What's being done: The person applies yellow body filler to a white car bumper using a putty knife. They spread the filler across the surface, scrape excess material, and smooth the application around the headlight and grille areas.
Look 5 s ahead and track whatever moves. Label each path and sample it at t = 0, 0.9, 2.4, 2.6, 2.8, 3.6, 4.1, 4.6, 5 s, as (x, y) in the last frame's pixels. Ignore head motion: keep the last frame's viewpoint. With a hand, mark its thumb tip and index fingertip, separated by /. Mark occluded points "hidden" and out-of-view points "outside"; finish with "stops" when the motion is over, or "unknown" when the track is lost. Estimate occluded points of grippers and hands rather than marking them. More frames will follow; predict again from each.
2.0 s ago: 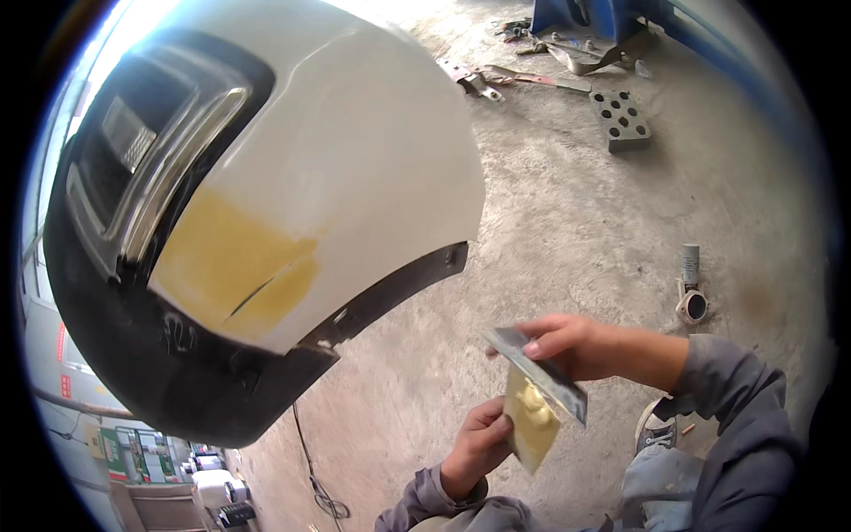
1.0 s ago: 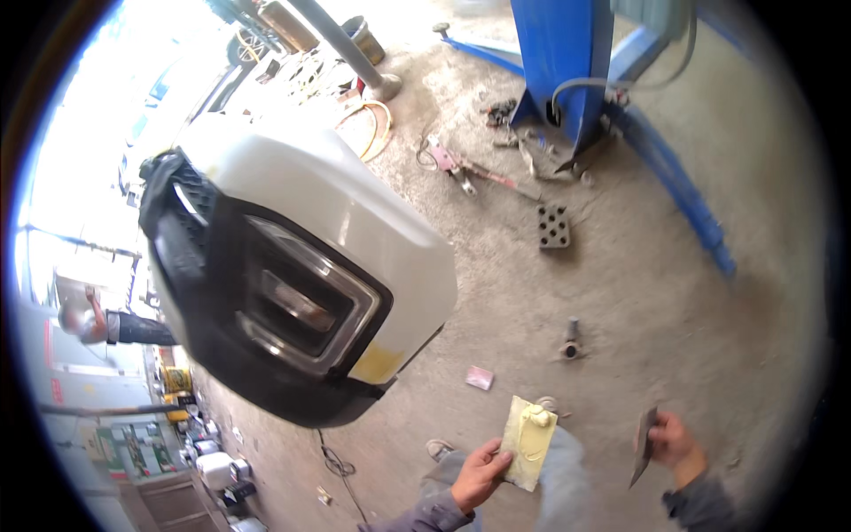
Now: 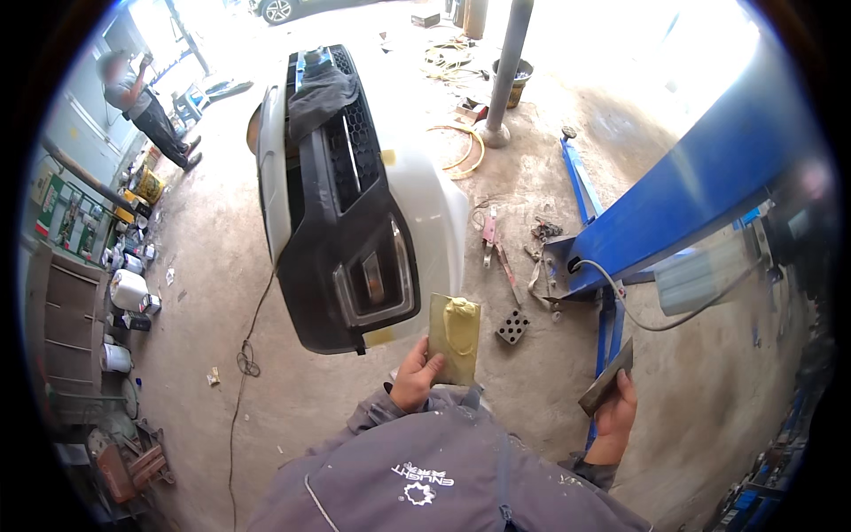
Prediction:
yellow-coated metal filler plate: (453, 340) (460, 214) (440, 42) (448, 27) (442, 20) (397, 25) (337, 56) stops
dark metal putty scraper: (608, 378) (594, 169) (465, 12) (457, 3) (452, 4) (423, 32) (388, 38) (369, 42) (376, 46)
left hand: (440, 357)/(445, 338) (461, 220)/(454, 213) (445, 44)/(440, 45) (442, 27)/(442, 28) (439, 21)/(438, 21) (398, 24)/(396, 28) (337, 54)/(333, 58) stops
right hand: (619, 375)/(617, 360) (601, 161)/(593, 157) (468, 9)/(463, 9) (464, 1)/outside (456, 4)/(449, 2) (427, 32)/(421, 30) (391, 38)/(383, 37) (378, 43)/(368, 40) (386, 46)/(375, 43)

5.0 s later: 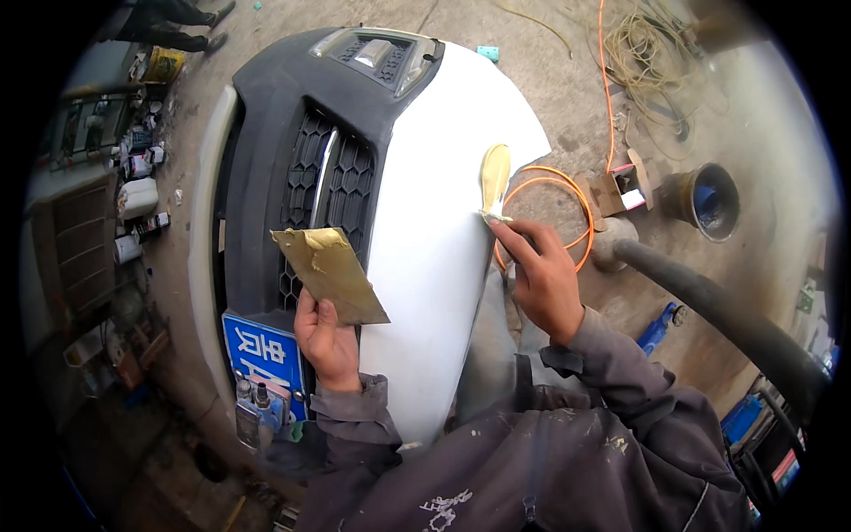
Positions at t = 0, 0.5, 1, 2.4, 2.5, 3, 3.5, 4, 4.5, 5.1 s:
yellow-coated metal filler plate: (330, 275) (335, 268) hidden (495, 338) (400, 344) (377, 369) (514, 343) (399, 367) (380, 393) (533, 365)
dark metal putty scraper: (500, 221) (499, 147) (513, 154) (611, 275) (589, 188) (479, 179) (647, 342) (540, 196) (503, 184) (677, 362)
right hand: (527, 252)/(501, 220) (528, 160)/(494, 141) (542, 170)/(504, 154) (628, 279)/(613, 257) (601, 206)/(578, 175) (512, 188)/(475, 174) (644, 343)/(642, 328) (548, 184)/(535, 159) (519, 206)/(502, 178) (668, 365)/(679, 352)

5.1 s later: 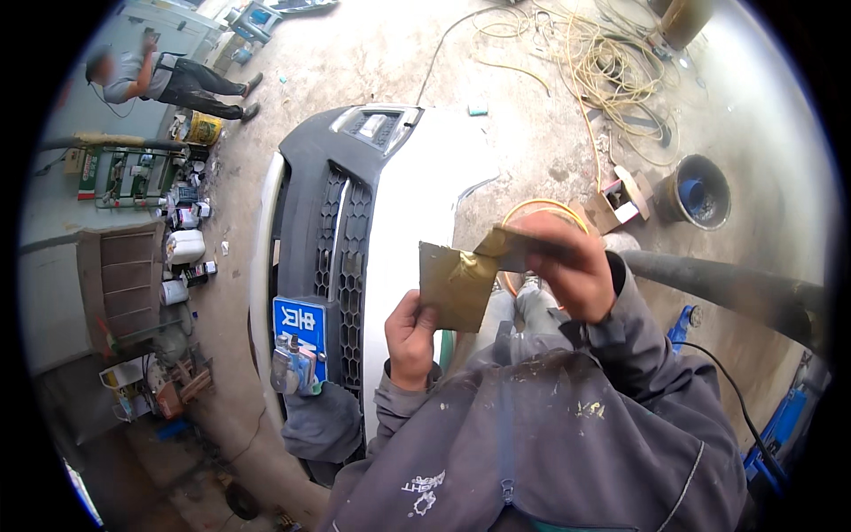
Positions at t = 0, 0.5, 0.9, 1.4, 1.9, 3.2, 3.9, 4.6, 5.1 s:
yellow-coated metal filler plate: (455, 287) (403, 318) (402, 322) (400, 328) (433, 308) (331, 283) (311, 296) stops
dark metal putty scraper: (521, 249) (476, 177) (459, 235) (460, 180) (478, 262) (498, 225) (505, 187) (474, 226) (460, 215)
left hand: (429, 307)/(437, 293) (390, 338)/(391, 317) (390, 340)/(395, 325) (388, 346)/(393, 332) (412, 326)/(419, 315) (332, 299)/(325, 277) (319, 307)/(324, 299) stops
right hand: (527, 259)/(503, 233) (488, 181)/(476, 167) (479, 236)/(458, 222) (475, 178)/(454, 172) (490, 268)/(457, 247) (501, 224)/(500, 206) (498, 196)/(507, 180) (480, 241)/(479, 222) (467, 232)/(468, 209)

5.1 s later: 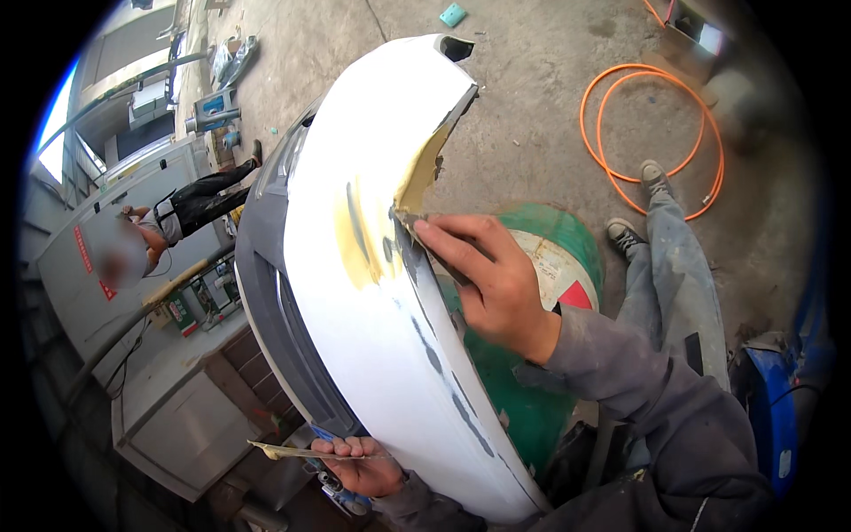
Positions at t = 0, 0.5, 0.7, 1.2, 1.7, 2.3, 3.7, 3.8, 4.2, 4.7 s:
yellow-coated metal filler plate: (306, 452) (308, 453) (308, 453) (312, 454) (313, 452) (318, 449) (318, 451) (317, 450) (320, 447) (332, 422)
dark metal putty scraper: (428, 242) (424, 267) (449, 299) (440, 186) (494, 238) (405, 185) (447, 342) (468, 357) (454, 306) (476, 389)
left hand: (324, 459)/(321, 445) (328, 462)/(322, 447) (325, 460)/(322, 446) (327, 462)/(325, 448) (330, 460)/(329, 446) (333, 458)/(336, 449) (338, 457)/(337, 446) (338, 457)/(338, 447) (335, 454)/(333, 444) (342, 438)/(322, 418)
right hand: (472, 257)/(427, 226) (463, 285)/(424, 255) (495, 310)/(455, 287) (474, 220)/(437, 174) (538, 263)/(492, 230) (478, 198)/(415, 182) (467, 378)/(422, 366) (477, 388)/(440, 380) (502, 345)/(441, 327) (507, 411)/(458, 403)

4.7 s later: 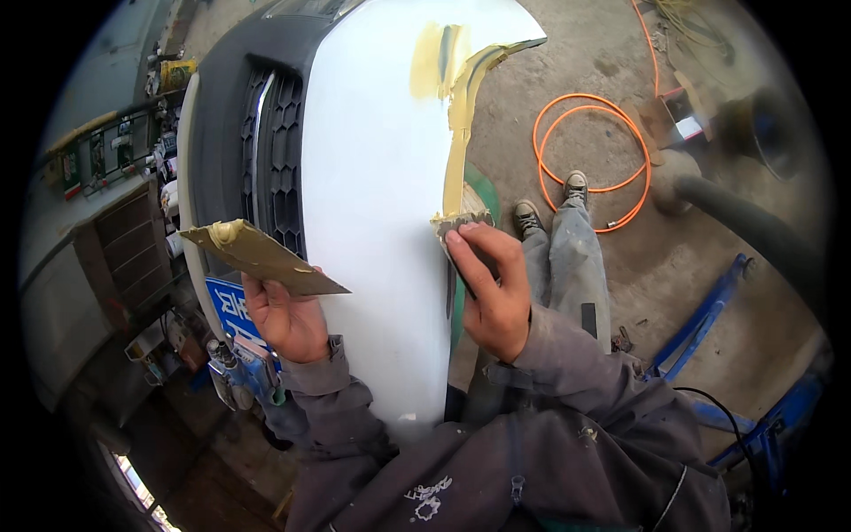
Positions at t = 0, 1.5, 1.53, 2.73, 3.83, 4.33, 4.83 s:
yellow-coated metal filler plate: (263, 259) (282, 214) (278, 213) (649, 496) (593, 490) (614, 456) (556, 492)
dark metal putty scraper: (461, 239) (475, 335) (475, 335) outside (664, 460) (725, 503) (662, 487)
left hand: (270, 283)/(252, 253) (277, 251)/(270, 216) (276, 251)/(269, 215) (602, 509)/(621, 494) (573, 501)/(587, 495) (566, 473)/(579, 456) (516, 505)/(535, 492)
right hand: (474, 275)/(452, 242) (488, 348)/(459, 334) (491, 354)/(461, 342) unknown

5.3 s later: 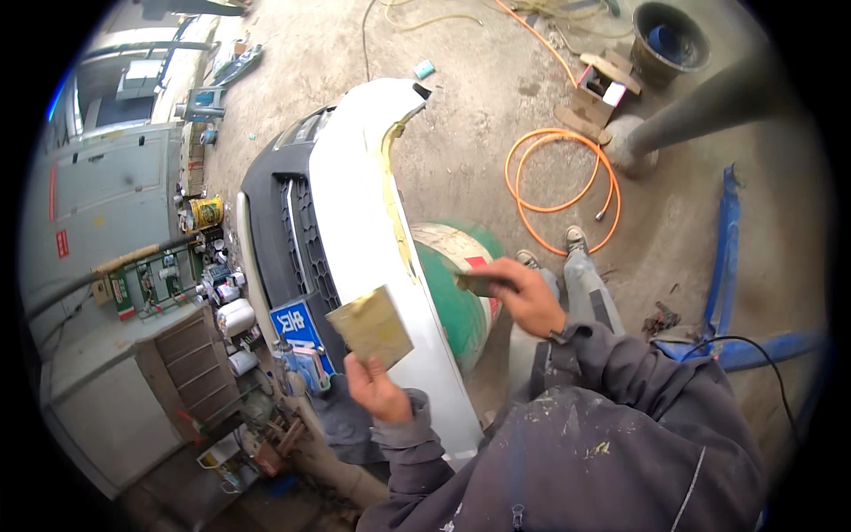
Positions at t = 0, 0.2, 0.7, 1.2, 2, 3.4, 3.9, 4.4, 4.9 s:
yellow-coated metal filler plate: (371, 329) (330, 319) (322, 336) (321, 338) (327, 335) (321, 317) (480, 386) (538, 409) (386, 418)
dark metal putty scraper: (484, 283) (466, 213) (403, 167) (416, 237) (398, 173) (447, 325) (536, 416) (573, 400) (509, 370)
left hand: (370, 354)/(365, 339) (336, 334)/(324, 314) (329, 344)/(316, 328) (328, 347)/(315, 331) (332, 345)/(316, 331) (326, 335)/(310, 319) (451, 402)/(459, 392) (533, 431)/(533, 414) (392, 432)/(378, 415)
right hand: (492, 293)/(472, 273) (472, 212)/(462, 194) (416, 179)/(401, 163) (430, 253)/(414, 232) (414, 185)/(398, 171) (467, 336)/(448, 324) (543, 414)/(518, 420) (583, 397)/(579, 373) (518, 369)/(509, 355)

